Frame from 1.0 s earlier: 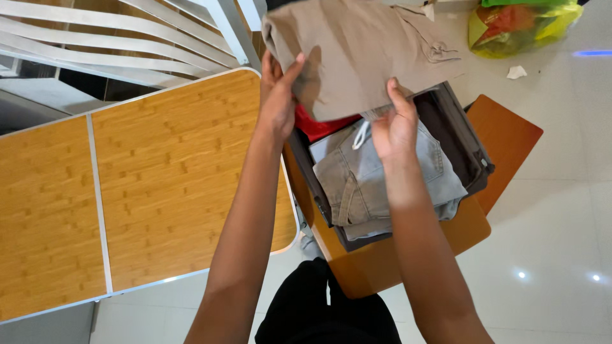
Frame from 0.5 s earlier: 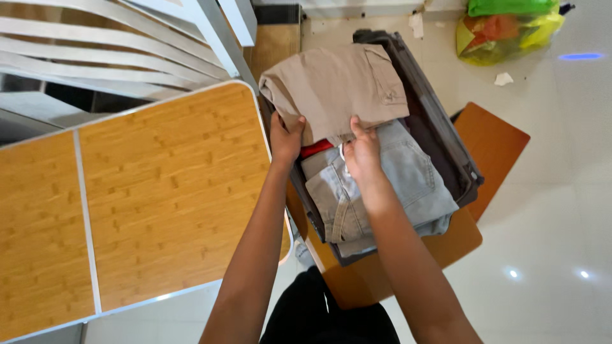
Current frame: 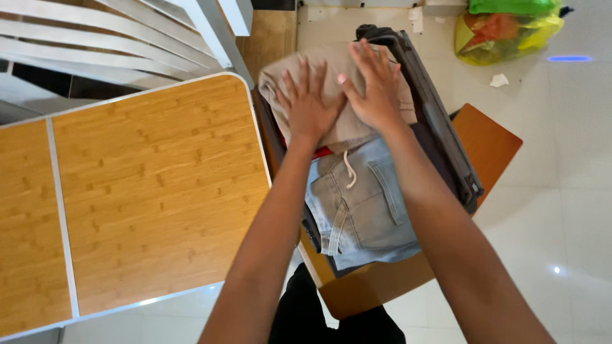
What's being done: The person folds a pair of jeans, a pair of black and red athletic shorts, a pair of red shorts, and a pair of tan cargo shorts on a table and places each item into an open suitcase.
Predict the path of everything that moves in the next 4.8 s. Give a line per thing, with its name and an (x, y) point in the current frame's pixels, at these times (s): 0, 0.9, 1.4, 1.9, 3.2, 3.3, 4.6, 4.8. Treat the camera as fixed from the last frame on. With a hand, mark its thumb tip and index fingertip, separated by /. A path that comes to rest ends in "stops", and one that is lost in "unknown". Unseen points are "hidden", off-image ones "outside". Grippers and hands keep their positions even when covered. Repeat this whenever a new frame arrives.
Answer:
tan cargo shorts: (337, 96) (337, 90) (336, 89) (337, 82) (336, 90) (336, 85) (331, 87) (331, 87)
left hand: (346, 91)/(318, 57) (341, 97)/(320, 71) (327, 88)/(306, 64) (317, 71)/(298, 49) (320, 78)/(294, 61) (325, 81)/(295, 62) (373, 182)/(343, 155) (373, 186)/(342, 158)
right hand: (343, 76)/(357, 45) (330, 88)/(330, 65) (329, 88)/(331, 60) (320, 64)/(318, 40) (326, 64)/(326, 48) (331, 66)/(335, 45) (371, 178)/(372, 145) (372, 182)/(371, 152)

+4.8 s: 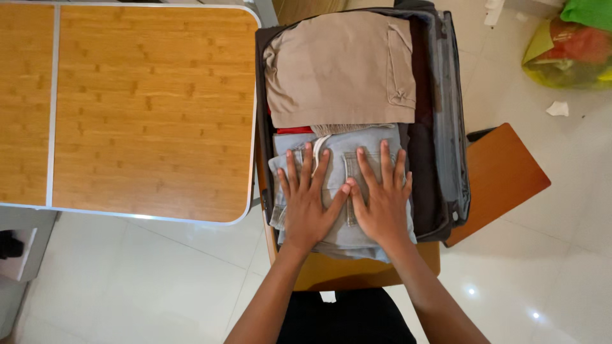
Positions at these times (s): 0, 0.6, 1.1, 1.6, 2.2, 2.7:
left hand: (347, 188)/(324, 150) (347, 267)/(333, 187) (322, 244)/(334, 196) (332, 246)/(313, 183) (339, 204)/(300, 164) (361, 143)/(341, 104)
right hand: (348, 183)/(359, 152) (357, 256)/(362, 180) (355, 254)/(358, 193) (350, 244)/(364, 185) (353, 207)/(368, 169) (352, 137)/(361, 106)

